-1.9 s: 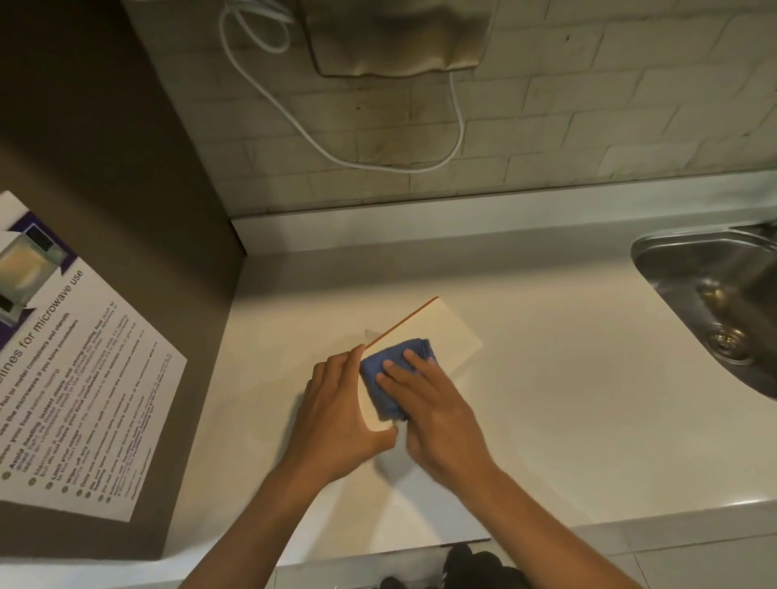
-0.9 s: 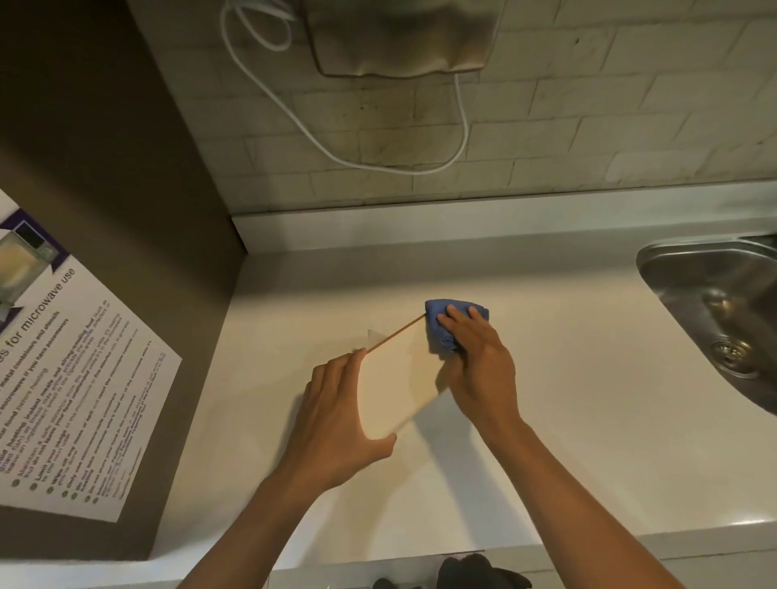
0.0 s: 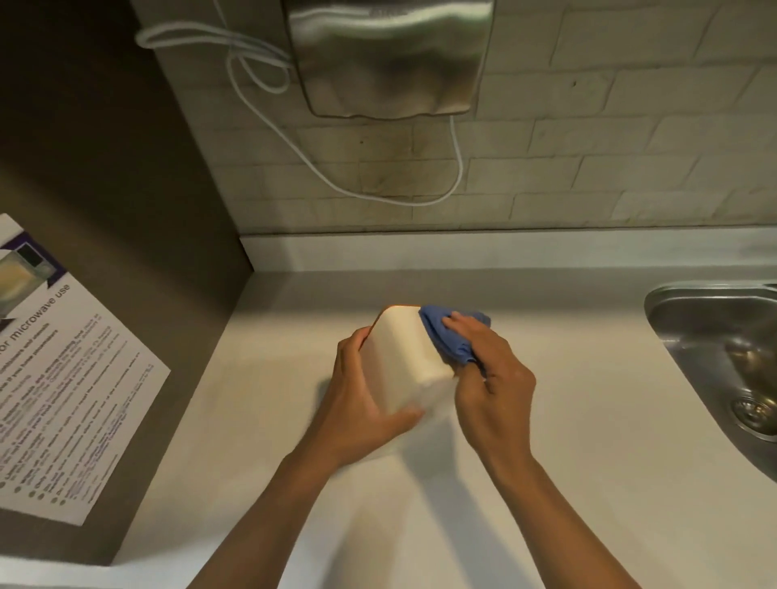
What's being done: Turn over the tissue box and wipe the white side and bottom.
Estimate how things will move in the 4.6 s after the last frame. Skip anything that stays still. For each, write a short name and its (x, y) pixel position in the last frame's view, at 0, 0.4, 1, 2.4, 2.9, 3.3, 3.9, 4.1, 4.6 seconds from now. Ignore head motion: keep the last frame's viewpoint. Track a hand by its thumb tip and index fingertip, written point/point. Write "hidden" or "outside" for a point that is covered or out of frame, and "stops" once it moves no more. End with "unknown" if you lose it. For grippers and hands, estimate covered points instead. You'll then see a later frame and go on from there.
white tissue box with wooden lid: (407, 364) (404, 365) (387, 377) (385, 387) (358, 404) (382, 406) (373, 409) (374, 398) (389, 388)
blue cleaning cloth: (452, 332) (368, 370) (404, 341) (446, 388) (402, 371) (350, 399) (364, 390) (376, 368) (337, 374)
left hand: (427, 414)/(375, 329) (399, 417)/(377, 353) (419, 419)/(353, 347) (394, 443)/(350, 343) (359, 464)/(315, 352) (364, 462)/(318, 360) (356, 469)/(309, 383) (369, 451)/(312, 367) (356, 430)/(319, 359)
right hand: (473, 366)/(454, 321) (389, 405)/(358, 373) (425, 374)/(399, 341) (448, 405)/(425, 384) (417, 401)/(404, 356) (383, 421)/(351, 390) (393, 424)/(360, 386) (390, 402)/(365, 364) (354, 410)/(331, 377)

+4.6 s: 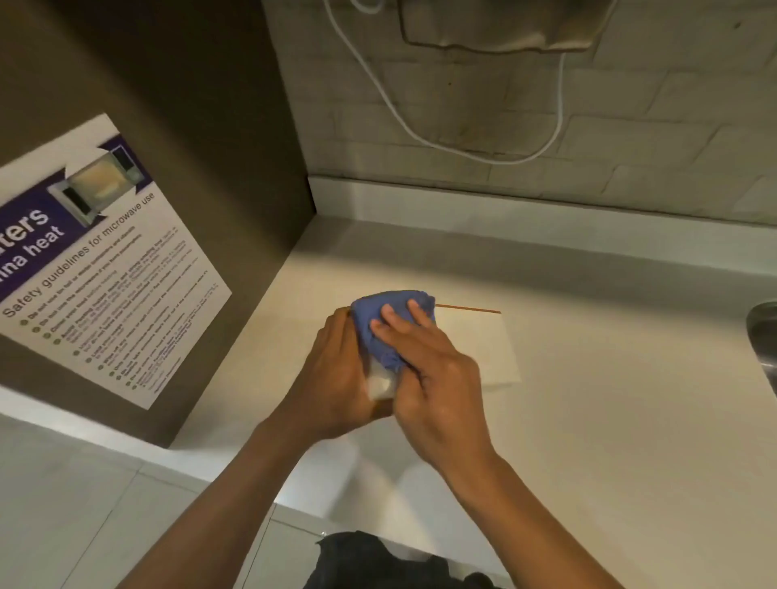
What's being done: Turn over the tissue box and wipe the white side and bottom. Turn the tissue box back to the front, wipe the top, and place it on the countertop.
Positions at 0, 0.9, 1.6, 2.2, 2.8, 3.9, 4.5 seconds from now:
white tissue box with wooden lid: (437, 349) (435, 359) (443, 361) (432, 387) (413, 382) (415, 376) (421, 378)
blue cleaning cloth: (388, 323) (438, 333) (409, 377) (537, 376) (518, 374) (501, 386) (486, 333)
left hand: (397, 382)/(370, 306) (410, 414)/(361, 316) (418, 433)/(387, 338) (372, 434)/(351, 328) (324, 347)/(318, 317) (357, 360)/(337, 328) (367, 361)/(349, 320)
right hand: (400, 362)/(382, 325) (436, 371)/(425, 330) (401, 413)/(405, 361) (538, 393)/(539, 352) (519, 379)/(509, 356) (504, 425)/(491, 382) (499, 349)/(478, 326)

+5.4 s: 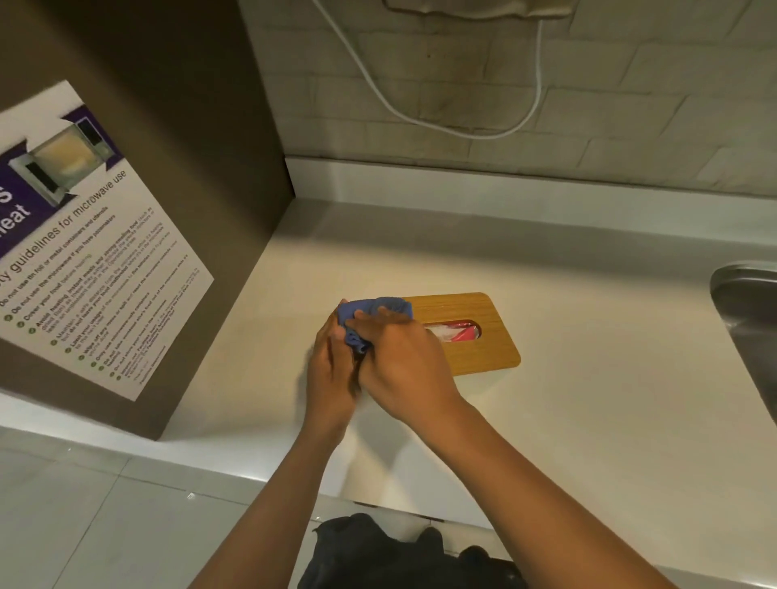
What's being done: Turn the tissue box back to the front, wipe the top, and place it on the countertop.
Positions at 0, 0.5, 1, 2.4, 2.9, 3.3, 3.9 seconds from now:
white tissue box with wooden lid: (435, 338) (438, 353) (443, 352) (427, 330) (426, 332) (424, 337) (430, 338)
blue cleaning cloth: (370, 319) (377, 362) (475, 370) (497, 359) (543, 365) (540, 369) (568, 381)
left hand: (340, 325)/(347, 304) (367, 333)/(367, 327) (377, 304)/(380, 312) (379, 278)/(382, 278) (377, 277)/(384, 278) (371, 286)/(379, 286) (377, 272)/(386, 277)
right hand: (362, 342)/(351, 317) (381, 402)/(360, 371) (489, 418)/(463, 376) (497, 399)/(481, 357) (546, 400)/(533, 363) (538, 384)/(536, 352) (533, 344)/(527, 333)

